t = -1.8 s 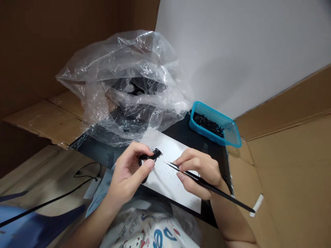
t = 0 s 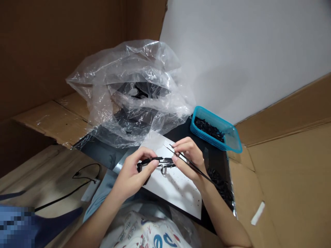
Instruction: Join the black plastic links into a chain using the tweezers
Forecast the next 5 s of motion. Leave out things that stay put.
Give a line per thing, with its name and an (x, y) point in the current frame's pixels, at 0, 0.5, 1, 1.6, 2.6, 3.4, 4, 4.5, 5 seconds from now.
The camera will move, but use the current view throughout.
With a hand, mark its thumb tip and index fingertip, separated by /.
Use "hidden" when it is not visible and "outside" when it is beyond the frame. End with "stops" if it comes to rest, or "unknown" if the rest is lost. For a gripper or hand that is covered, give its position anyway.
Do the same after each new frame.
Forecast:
black tweezers: (188, 163) (192, 162) (201, 179) (200, 182) (201, 181) (206, 179) (205, 191) (203, 190) (182, 168)
black strip of plastic links: (160, 163) (160, 161) (153, 165) (155, 166) (156, 170) (155, 175) stops
left hand: (159, 159)/(157, 160) (155, 160)/(155, 158) (153, 165)/(156, 162) (154, 170)/(156, 164) (156, 174)/(154, 170) (155, 176)/(159, 171) (156, 176)/(160, 170) (156, 175)/(160, 170) (155, 174)/(157, 172)
right hand: (175, 157)/(174, 154) (176, 158)/(177, 154) (180, 175)/(179, 174) (177, 181)/(177, 179) (179, 183)/(182, 180) (190, 181)/(195, 179) (182, 191)/(185, 189) (180, 188)/(182, 185) (177, 175)/(181, 171)

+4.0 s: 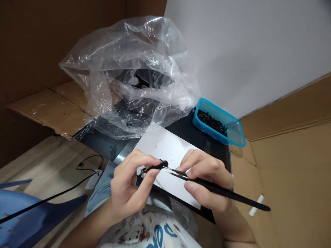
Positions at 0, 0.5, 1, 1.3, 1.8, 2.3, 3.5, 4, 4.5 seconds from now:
black tweezers: (209, 185) (207, 184) (185, 161) (201, 151) (183, 141) (258, 133) (286, 125) (324, 150) (319, 150)
black strip of plastic links: (157, 166) (156, 166) (156, 167) (154, 162) (146, 155) (202, 122) (239, 112) (241, 123) (244, 122)
left hand: (156, 169)/(161, 163) (156, 167)/(160, 163) (156, 166)/(158, 165) (152, 160)/(154, 158) (149, 137)/(151, 137) (231, 106)/(232, 111) (245, 104)/(233, 111) (245, 117)/(240, 120) (239, 121)/(241, 123)
right hand: (184, 185)/(188, 182) (182, 182)/(185, 179) (179, 168)/(183, 164) (191, 155)/(196, 152) (173, 145)/(176, 145) (240, 127)/(235, 127) (268, 118)/(266, 113) (274, 138)/(296, 131) (269, 138)/(292, 133)

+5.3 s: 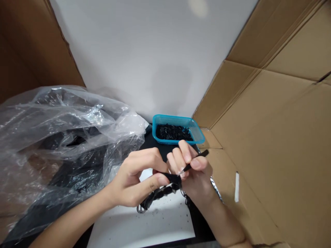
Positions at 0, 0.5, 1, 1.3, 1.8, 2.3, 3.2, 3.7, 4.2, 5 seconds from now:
black tweezers: (192, 163) (225, 203) (221, 197) (218, 195) (195, 168) (196, 168) (214, 193) (211, 189) (200, 173) (225, 165)
black strip of plastic links: (165, 185) (167, 173) (166, 176) (167, 171) (171, 189) (168, 193) (162, 187) (163, 185) (163, 189) (173, 157)
left hand: (172, 182)/(170, 183) (162, 175)/(166, 174) (162, 175)/(166, 174) (164, 174)/(166, 176) (171, 182)/(167, 191) (172, 181)/(162, 192) (165, 173)/(157, 184) (162, 176)/(158, 186) (166, 176)/(156, 188) (167, 156)/(167, 157)
right hand: (191, 166)/(193, 166) (200, 191)/(203, 198) unknown

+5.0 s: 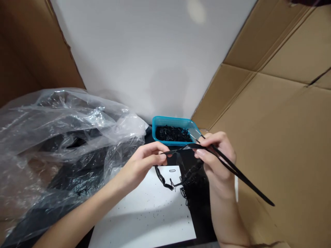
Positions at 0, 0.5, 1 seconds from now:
black tweezers: (225, 164) (225, 173) hidden
black strip of plastic links: (175, 157) (159, 160) (167, 168)
left hand: (169, 156)/(169, 157) (161, 160)/(169, 156) (166, 166)/(174, 163)
right hand: (198, 150)/(202, 148) (198, 159)/(199, 156) unknown

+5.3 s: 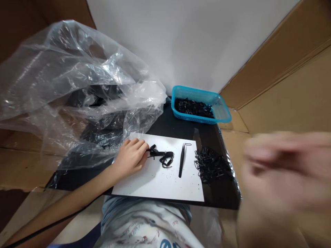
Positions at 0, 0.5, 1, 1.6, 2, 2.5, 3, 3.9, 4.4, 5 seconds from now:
black strip of plastic links: (158, 154) (156, 162) (156, 161) (158, 163) (159, 159) (161, 165) (172, 170) (164, 172) (162, 170) (158, 165)
left hand: (147, 151)/(146, 153) (154, 153)/(146, 165) (155, 160)/(155, 160) (155, 153)/(155, 151) (156, 162)/(153, 168) (141, 156)/(140, 163) (199, 150)/(192, 152) (172, 168)/(167, 170) (167, 165)/(164, 169) (135, 140)/(138, 144)

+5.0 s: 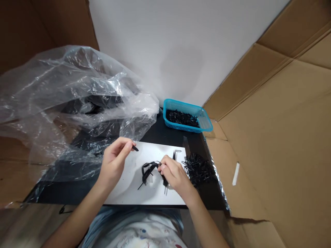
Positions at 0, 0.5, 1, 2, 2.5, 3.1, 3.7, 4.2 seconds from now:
black strip of plastic links: (153, 169) (146, 179) (149, 176) (152, 174) (151, 174) (145, 179) (143, 182) (144, 182)
short black plastic piece: (134, 147) (150, 166) (161, 172) hidden hidden hidden hidden hidden
left hand: (134, 145)/(136, 149) (148, 159)/(148, 163) (158, 170)/(159, 167) (139, 172)/(140, 168) (141, 178)/(141, 180) (142, 177)/(143, 183) (143, 172)/(139, 188) (145, 176)/(145, 183)
right hand: (162, 164)/(160, 172) (154, 166)/(151, 176) (163, 172)/(162, 175) (161, 169)/(156, 163) (156, 169)/(155, 168) (146, 181)/(148, 186) (146, 181)/(147, 185) (150, 181)/(151, 187)

